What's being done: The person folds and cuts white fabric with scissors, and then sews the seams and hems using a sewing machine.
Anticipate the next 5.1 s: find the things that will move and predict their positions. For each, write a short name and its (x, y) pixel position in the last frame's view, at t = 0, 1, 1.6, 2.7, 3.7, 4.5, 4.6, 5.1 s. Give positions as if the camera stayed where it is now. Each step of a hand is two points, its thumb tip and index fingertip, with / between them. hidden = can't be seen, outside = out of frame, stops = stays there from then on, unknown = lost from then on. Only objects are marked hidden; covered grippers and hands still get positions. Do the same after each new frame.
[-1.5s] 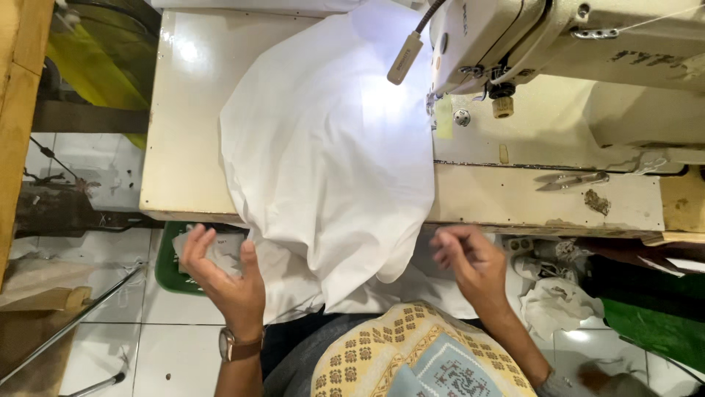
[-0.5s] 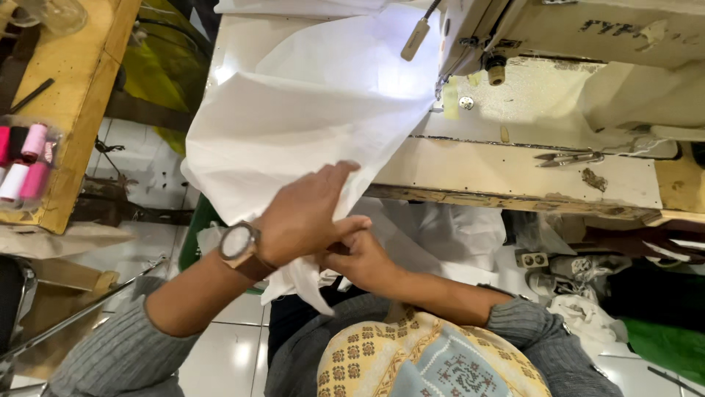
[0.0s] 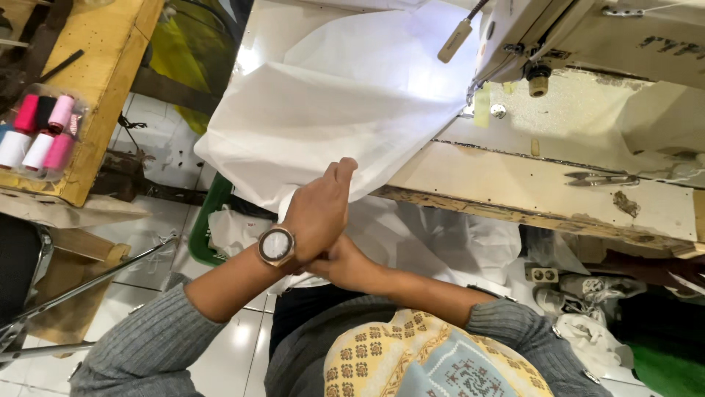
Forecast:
white fabric piece: (331, 127) (318, 124) (344, 136) (355, 104) (364, 103) (371, 114) (375, 117) (373, 103)
left hand: (339, 198)/(349, 171) (311, 211)/(320, 207) (448, 181)/(460, 159) (446, 165)/(467, 145) (454, 112)/(460, 101) (456, 78)/(480, 62) (458, 76)/(479, 55) (432, 213)/(445, 195)
right hand: (294, 272)/(285, 259) (373, 164)/(366, 164) (452, 219)/(441, 213) (458, 195)/(450, 193) (467, 153)/(460, 146) (473, 131)/(463, 126) (473, 130)/(463, 124) (455, 246)/(466, 235)

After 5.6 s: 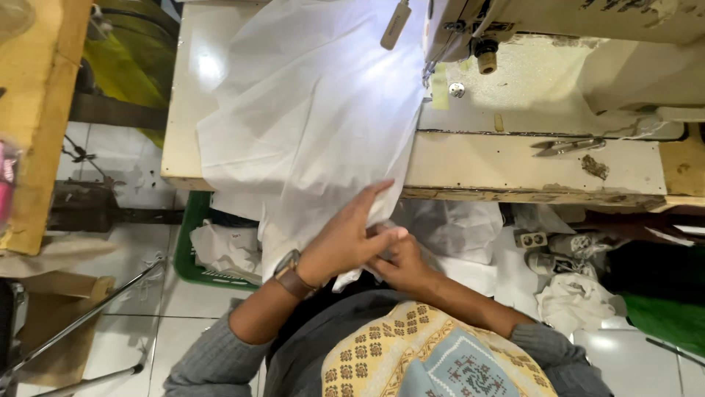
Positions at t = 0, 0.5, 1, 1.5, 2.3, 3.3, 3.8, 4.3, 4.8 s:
white fabric piece: (314, 121) (311, 112) (302, 114) (303, 113) (326, 99) (322, 85) (317, 80) (321, 81) (322, 74)
left hand: (402, 239)/(393, 177) (328, 191)/(336, 183) (323, 215)/(332, 208) (315, 217)/(327, 212) (412, 150)/(424, 122) (409, 150)/(423, 127) (407, 135)/(427, 106) (407, 108)/(420, 84) (410, 95)/(421, 74)
right hand: (360, 254)/(362, 242) (402, 202)/(395, 198) (377, 143)/(365, 143) (374, 152)/(366, 155) (430, 180)/(419, 175) (429, 165)/(416, 155) (425, 148)/(414, 135) (426, 136)/(414, 120) (425, 118)/(415, 107)

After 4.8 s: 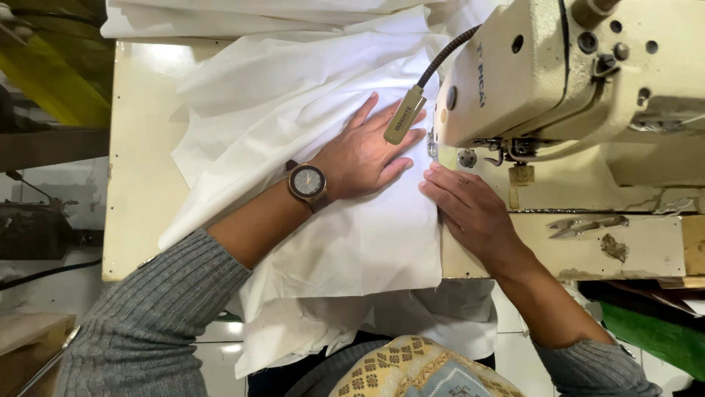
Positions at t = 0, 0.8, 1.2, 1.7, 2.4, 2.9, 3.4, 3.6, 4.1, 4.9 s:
white fabric piece: (303, 138) (324, 222) (304, 229) (302, 218) (318, 181) (315, 164) (310, 148) (309, 136) (296, 118) (301, 120)
left hand: (411, 163)/(424, 133) (415, 280)/(423, 270) (378, 283)/(385, 275) (383, 288)/(384, 284) (413, 257)/(432, 233) (399, 263)/(430, 249) (402, 236)/(430, 221) (401, 222)/(431, 206) (407, 186)/(427, 170) (415, 195)/(424, 187)
right hand: (430, 200)/(419, 185) (478, 274)/(470, 270) (408, 251)/(393, 247) (399, 272)/(389, 268) (443, 298)/(435, 288) (433, 289)/(429, 282) (431, 259)/(426, 252) (430, 243)/(425, 236) (432, 204)/(426, 198) (429, 207)/(429, 192)

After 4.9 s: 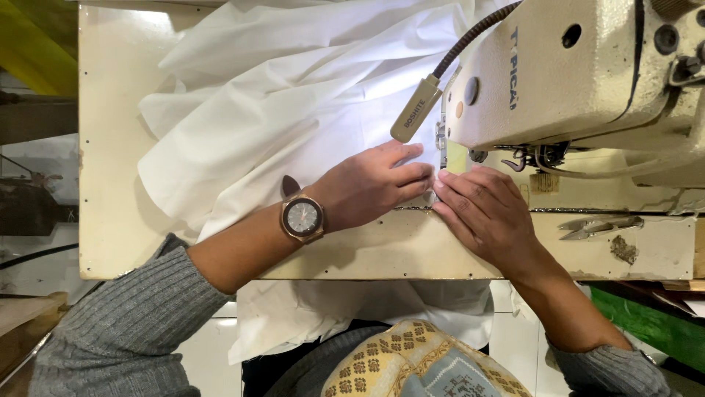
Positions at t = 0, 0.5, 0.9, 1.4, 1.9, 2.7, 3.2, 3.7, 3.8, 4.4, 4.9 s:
white fabric piece: (292, 105) (290, 96) (288, 86) (262, 81) (243, 307) stops
white fabric piece: hidden hidden hidden hidden (448, 338) (409, 285) (460, 304) outside (438, 390) outside outside
left hand: (418, 187)/(428, 177) (420, 174)/(422, 171) (420, 150)/(427, 146) (409, 128)/(418, 98) (387, 319)/(411, 293) (359, 304)/(369, 296) (352, 307)/(364, 293) (108, 395)/(107, 369) (40, 388)/(43, 352) (264, 336)/(284, 313) (303, 366)/(337, 380)
right hand: (433, 202)/(434, 186) (433, 191)/(435, 170) (434, 184)/(437, 157) (450, 173)/(453, 152) (538, 295)/(532, 280) (490, 323)/(489, 309) (611, 335)/(612, 327) unknown

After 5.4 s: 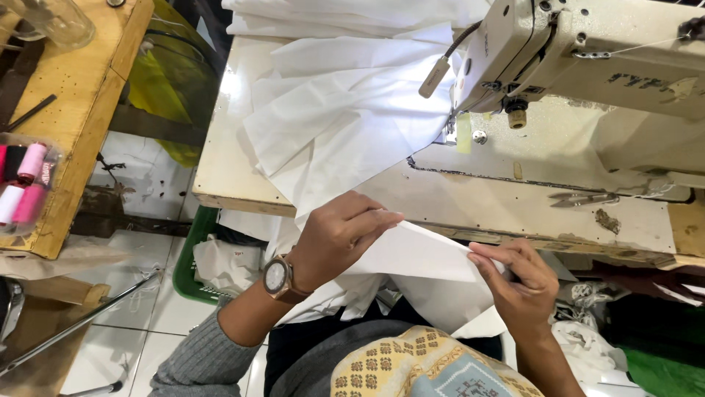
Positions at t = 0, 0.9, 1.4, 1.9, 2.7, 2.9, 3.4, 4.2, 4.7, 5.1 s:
white fabric piece: (424, 265) (434, 273) (364, 254) (215, 246) (377, 188) (345, 201) (331, 187) (339, 179) (342, 172) (341, 173)
left hand: (388, 219)/(400, 215) (399, 226)/(397, 224) (289, 183)/(299, 182) outside (417, 141)/(415, 140) (420, 142)/(421, 134) (412, 171)/(432, 147) (422, 156)/(441, 143) stops
right hand: (472, 256)/(478, 246) (482, 266)/(490, 260) (399, 239)/(400, 241) (299, 275)/(309, 271) (408, 207)/(419, 188) (422, 209)/(423, 202) (440, 214)/(436, 210) (446, 202)/(444, 200) (445, 198)/(440, 192) (447, 200)/(442, 194)

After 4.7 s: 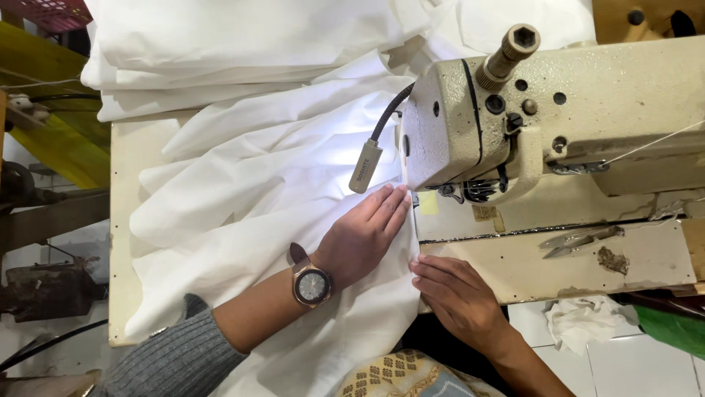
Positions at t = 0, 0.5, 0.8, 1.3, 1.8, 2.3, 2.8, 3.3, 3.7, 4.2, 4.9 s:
white fabric piece: (286, 298) (286, 296) (287, 293) (291, 298) (303, 302) (296, 317) (281, 347) (267, 389) (277, 351) (275, 354) (261, 374)
left hand: (390, 219)/(407, 197) (387, 218)/(407, 197) (386, 216)/(408, 197) (395, 211)/(413, 194) (394, 203)/(411, 189) (373, 286)/(384, 260) outside/(364, 384) outside outside outside outside
right hand: (421, 288)/(414, 282) (425, 289)/(417, 282) (428, 286)/(417, 282) (420, 280)/(414, 276) (419, 279)/(415, 277) (432, 300)/(431, 277) outside outside (390, 238)/(376, 225) (370, 253)/(358, 247) (317, 314)/(313, 309)

